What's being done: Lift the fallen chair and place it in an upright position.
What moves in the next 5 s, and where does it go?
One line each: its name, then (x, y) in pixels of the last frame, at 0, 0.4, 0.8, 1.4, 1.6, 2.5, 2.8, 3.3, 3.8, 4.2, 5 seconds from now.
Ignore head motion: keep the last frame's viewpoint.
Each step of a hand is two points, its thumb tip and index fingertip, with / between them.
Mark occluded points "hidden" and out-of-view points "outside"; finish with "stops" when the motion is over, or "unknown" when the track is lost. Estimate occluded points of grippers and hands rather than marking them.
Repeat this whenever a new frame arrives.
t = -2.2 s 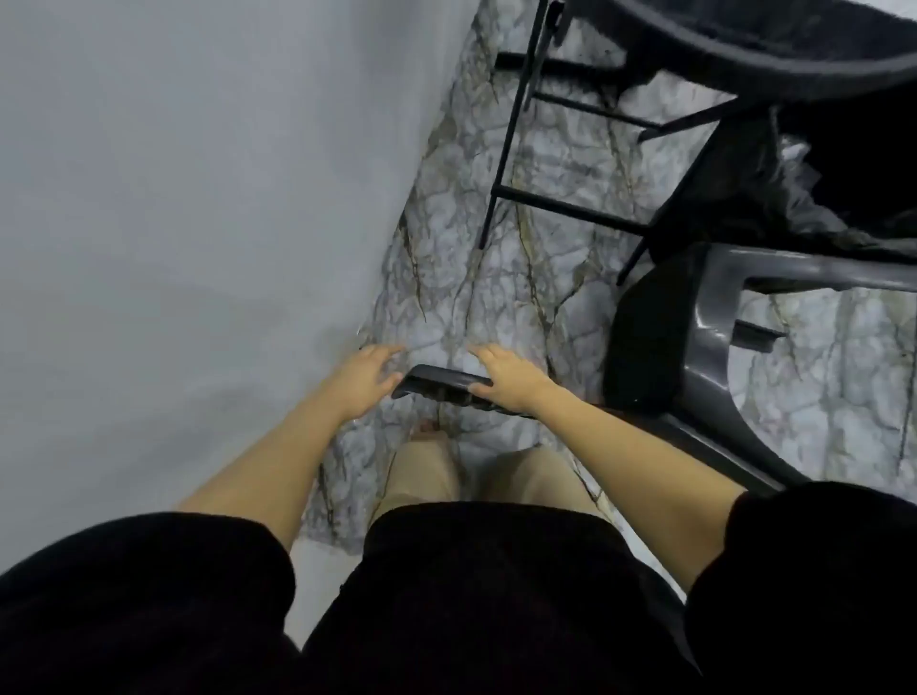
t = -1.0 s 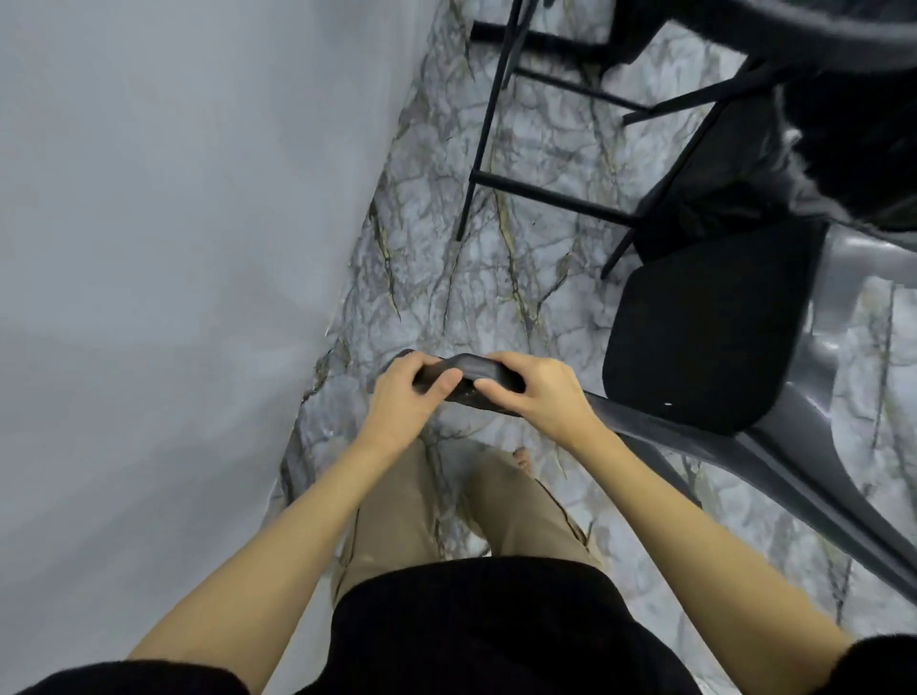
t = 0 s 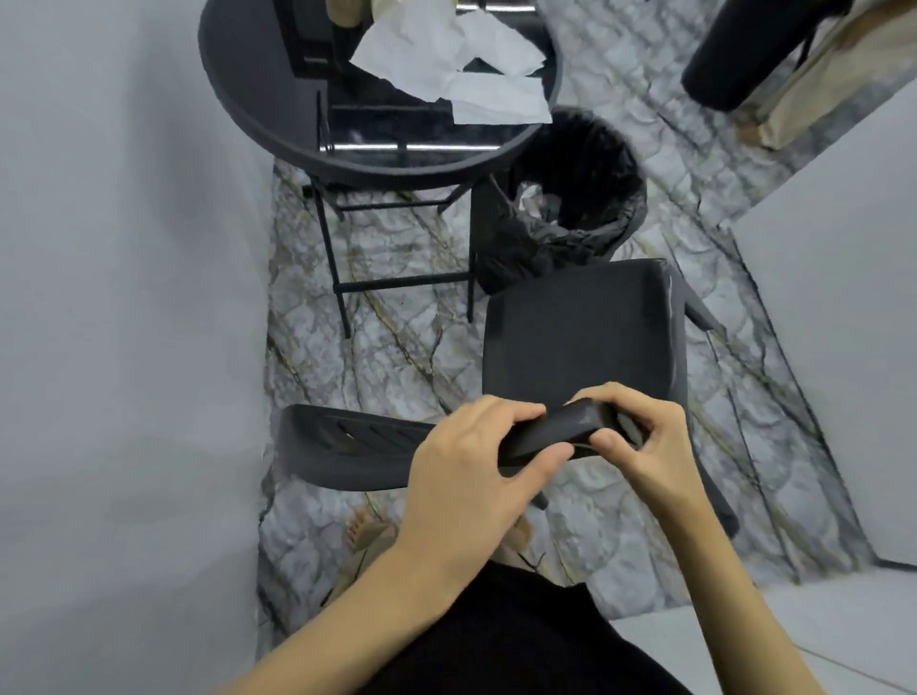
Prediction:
black plastic chair: (566, 387) (726, 393) (792, 454) (807, 460) (806, 461) (821, 463) (836, 440) (724, 385) (537, 322) (501, 352) (548, 357)
left hand: (571, 443)/(548, 412) outside/(913, 441) (796, 482)/(756, 456) (667, 437)/(658, 403) (690, 446)/(650, 414) (660, 433)/(675, 432) (686, 354)/(695, 358) (512, 294)/(562, 304) (319, 268)/(326, 274) (357, 339)/(368, 351) (603, 215)/(592, 206)
right hand: (587, 420)/(568, 407) outside/(878, 432) outside outside outside outside outside outside (722, 230)/(704, 246) (696, 289)/(680, 305) (769, 254)/(730, 251)

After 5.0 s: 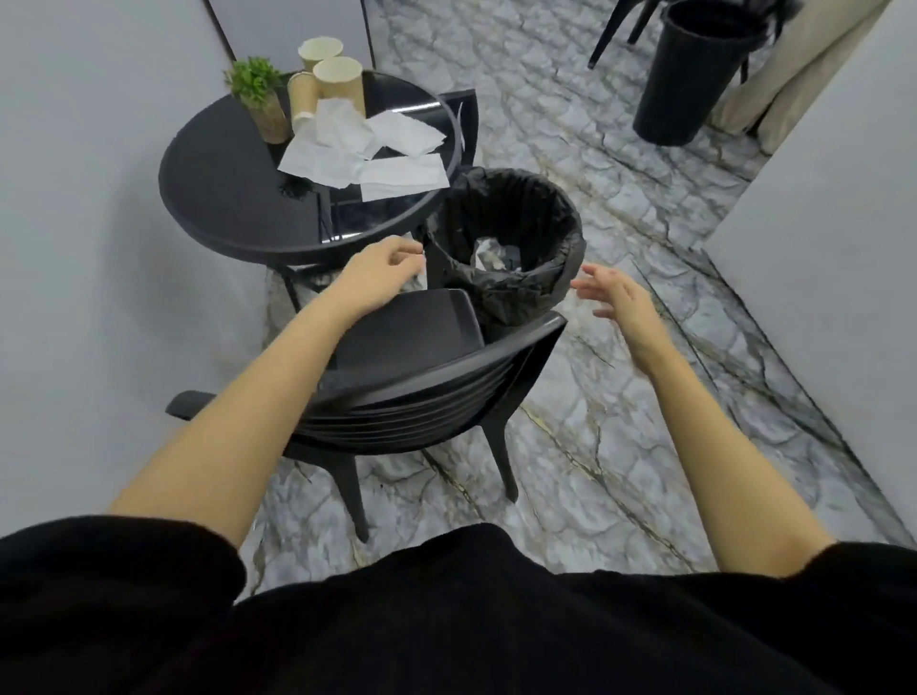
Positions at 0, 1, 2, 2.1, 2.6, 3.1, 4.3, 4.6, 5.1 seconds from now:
black plastic chair: (461, 122) (461, 122) (461, 122) (461, 122) (461, 122) (461, 122) (461, 122) (461, 122) (391, 134)
left hand: (423, 256)/(427, 250) (666, 224)/(661, 209) (649, 62)/(634, 60) (633, 50)/(618, 47) (558, 11)/(543, 14) outside/(464, 1) (441, 7)/(449, 22) (459, 60)/(471, 75) (468, 98)/(467, 99)
right hand: (598, 266)/(577, 269) (698, 227)/(706, 219) (686, 58)/(679, 56) (670, 41)/(662, 39) (581, 1)/(569, 2) outside (402, 0)/(396, 20) (432, 54)/(431, 76) (454, 91)/(450, 105)

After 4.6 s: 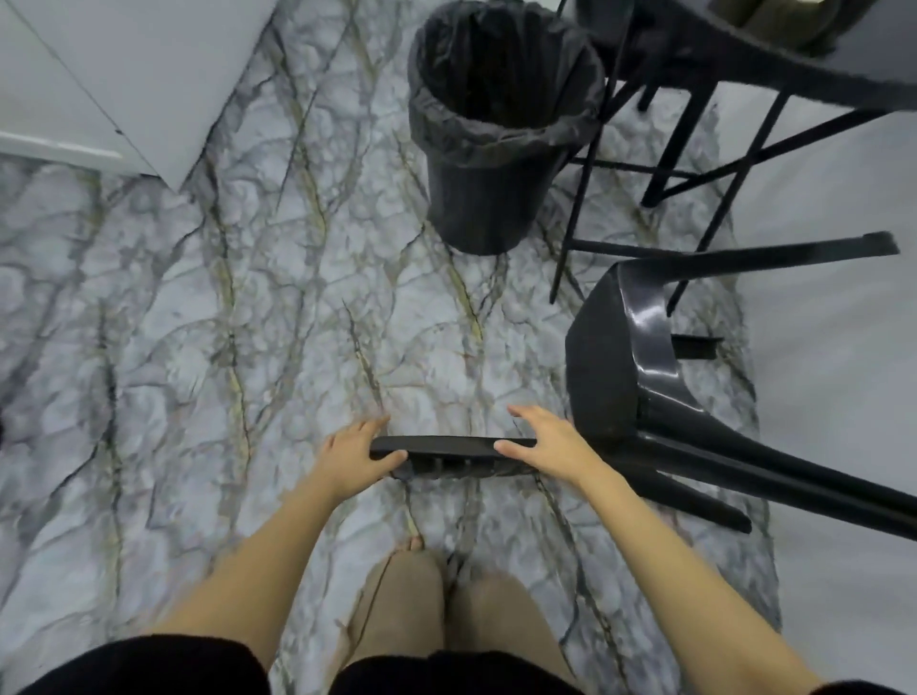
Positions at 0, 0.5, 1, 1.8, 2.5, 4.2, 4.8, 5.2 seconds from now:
black plastic chair: (616, 416) (595, 419) (636, 410) (704, 433) (721, 453) (736, 288) (780, 334) (653, 333)
left hand: (405, 448)/(388, 412) (392, 445)/(394, 445) (437, 429)/(436, 425) unknown
right hand: (491, 442)/(506, 404) (425, 450)/(442, 442) (479, 433)/(497, 420) unknown

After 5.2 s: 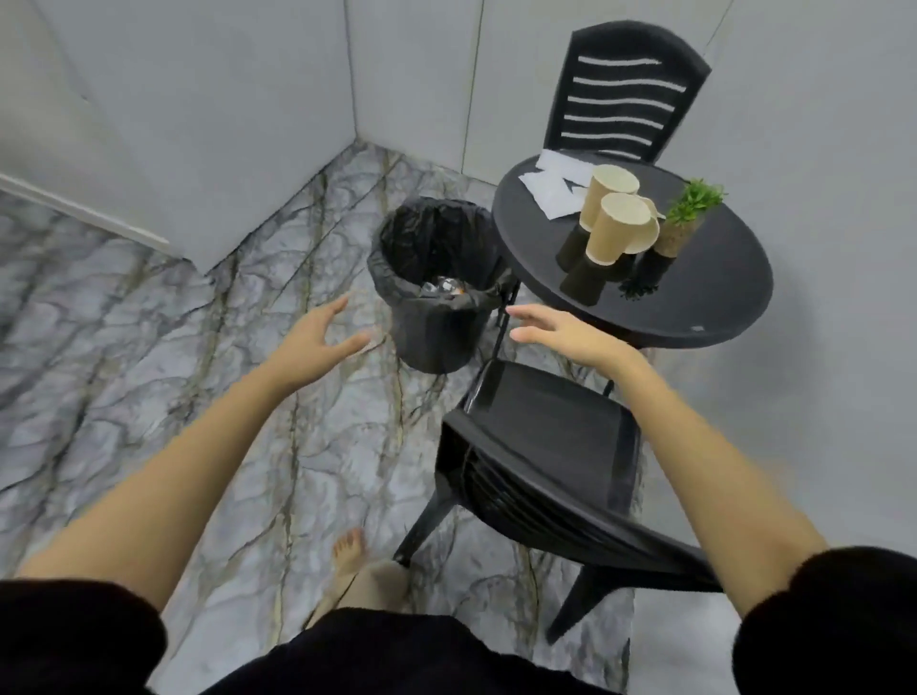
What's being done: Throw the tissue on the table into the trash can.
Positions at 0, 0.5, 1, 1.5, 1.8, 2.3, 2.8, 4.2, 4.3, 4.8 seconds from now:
white tissues: (556, 183) (556, 183) (556, 183) (556, 183) (556, 183) (556, 183) (556, 183) (608, 178) (608, 189) (595, 211)
left hand: (372, 331)/(349, 294) (237, 285)/(218, 252) (257, 172)/(255, 148) (343, 98)/(354, 84) (394, 93)/(414, 86) (482, 102)/(507, 106) (542, 135)/(563, 147) (614, 156)/(617, 161) (617, 168)/(621, 173) (594, 184)/(599, 193)
right hand: (509, 333)/(503, 311) (308, 285)/(335, 259) (306, 194)/(341, 181) (363, 124)/(398, 120) (412, 108)/(447, 115) (485, 125)/(510, 137) (531, 150)/(544, 163) (580, 164)/(580, 170) (585, 173)/(588, 180) (581, 191)/(587, 201)

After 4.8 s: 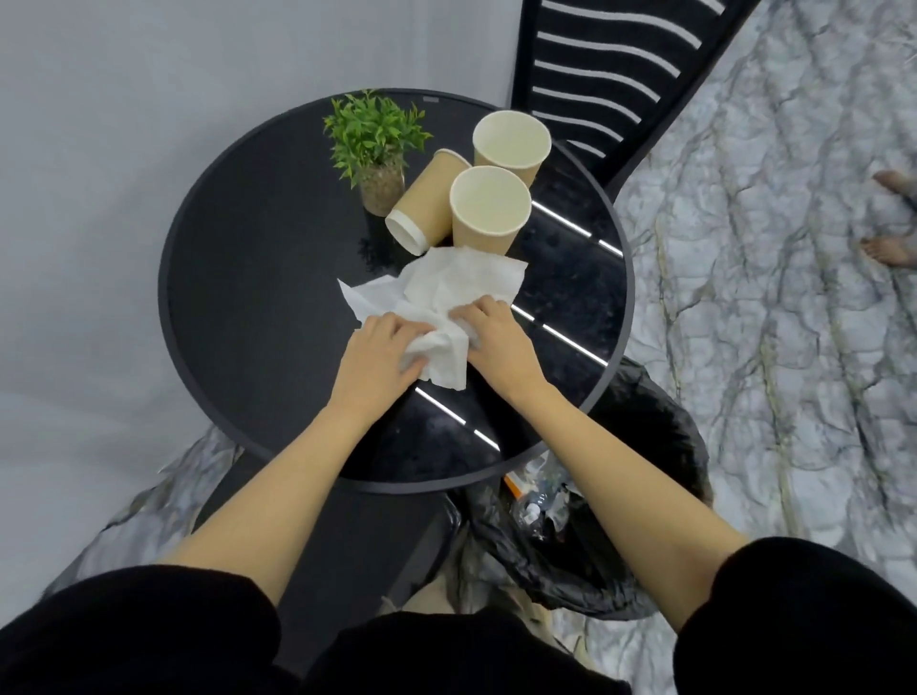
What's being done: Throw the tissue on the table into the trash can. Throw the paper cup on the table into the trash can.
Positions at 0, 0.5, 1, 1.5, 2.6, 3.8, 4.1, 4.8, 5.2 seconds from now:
white tissues: (437, 308) (572, 378) (613, 431) (572, 474) (567, 484) stops
brown paper cup: (489, 211) (489, 211) (489, 211) (489, 211) (489, 211) (492, 241) (569, 277) (525, 485) (525, 485)
brown paper cup: (512, 146) (512, 146) (512, 146) (512, 146) (512, 146) (544, 210) (641, 264) (591, 493) (591, 493)
left hand: (417, 355)/(422, 327) (579, 418)/(577, 410) (622, 472)/(622, 461) (581, 500)/(584, 469) (584, 373)/(576, 322) (538, 230)/(550, 215) (656, 287)/(670, 269) (702, 486)/(700, 438) (612, 440)/(607, 397)
right hand: (457, 335)/(455, 314) (611, 410)/(606, 408) (640, 463)/(637, 459) (605, 492)/(599, 467) (621, 355)/(618, 307) (587, 211)/(581, 211) (711, 282)/(710, 278) (726, 464)/(717, 421) (676, 409)/(668, 369)

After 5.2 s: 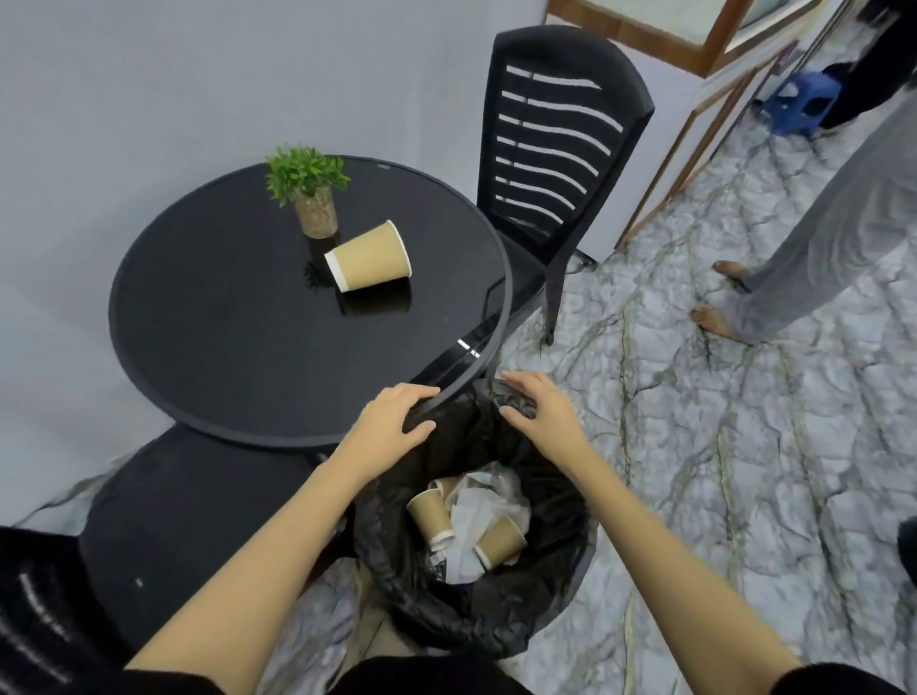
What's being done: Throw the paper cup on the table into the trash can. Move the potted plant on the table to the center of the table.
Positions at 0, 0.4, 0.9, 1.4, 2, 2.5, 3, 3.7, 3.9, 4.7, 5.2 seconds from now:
brown paper cup: (370, 258) (370, 258) (370, 258) (404, 293) (541, 416) (532, 498) (495, 521) (495, 521) (495, 521) hidden hidden
small potted plant: (309, 189) (309, 189) (309, 189) (309, 189) (309, 189) (309, 189) (309, 189) (309, 189) (309, 189) (326, 201) (351, 246)
left hand: (433, 420)/(440, 387) (359, 355)/(353, 318) (351, 348)/(341, 322) (349, 354)/(343, 327) (350, 353)/(343, 326) (406, 386)/(410, 354) (437, 411)/(445, 379) (334, 329)/(335, 301) (317, 313)/(318, 287) stops
right hand: (500, 407)/(500, 373) (435, 320)/(437, 288) (397, 294)/(400, 282) (419, 303)/(422, 308) (543, 424)/(548, 437) (544, 499)/(550, 507) (535, 505)/(539, 477) (434, 321)/(436, 295) (382, 278)/(386, 252) (305, 218)/(326, 201) (328, 267)/(343, 250)

